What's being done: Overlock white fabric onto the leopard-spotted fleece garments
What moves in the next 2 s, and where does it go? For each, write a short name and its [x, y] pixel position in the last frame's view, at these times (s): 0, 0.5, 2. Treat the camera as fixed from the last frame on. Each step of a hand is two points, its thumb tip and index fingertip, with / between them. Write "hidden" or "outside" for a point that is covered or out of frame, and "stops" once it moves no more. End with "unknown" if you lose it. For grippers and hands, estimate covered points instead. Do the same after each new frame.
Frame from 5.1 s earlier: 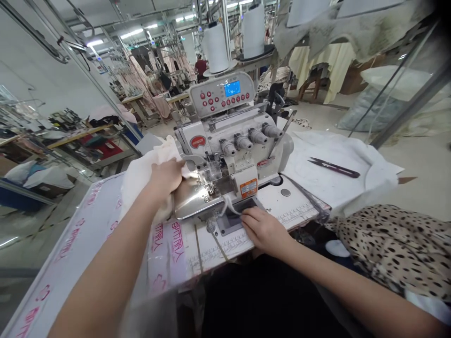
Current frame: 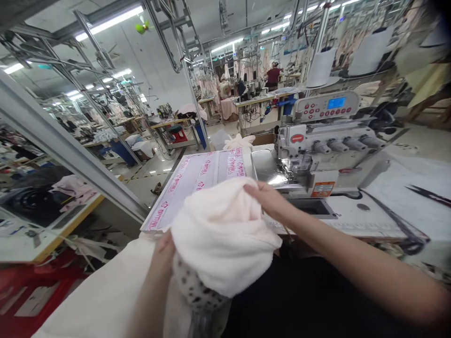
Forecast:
leopard-spotted fleece garment with cream lining: [222, 239] [205, 237] [115, 323]
left hand: [177, 229]/[179, 223] [116, 244]/[112, 243] [96, 305]/[72, 302]
right hand: [242, 187]/[239, 191] [266, 181]/[260, 185] [180, 225]/[178, 223]

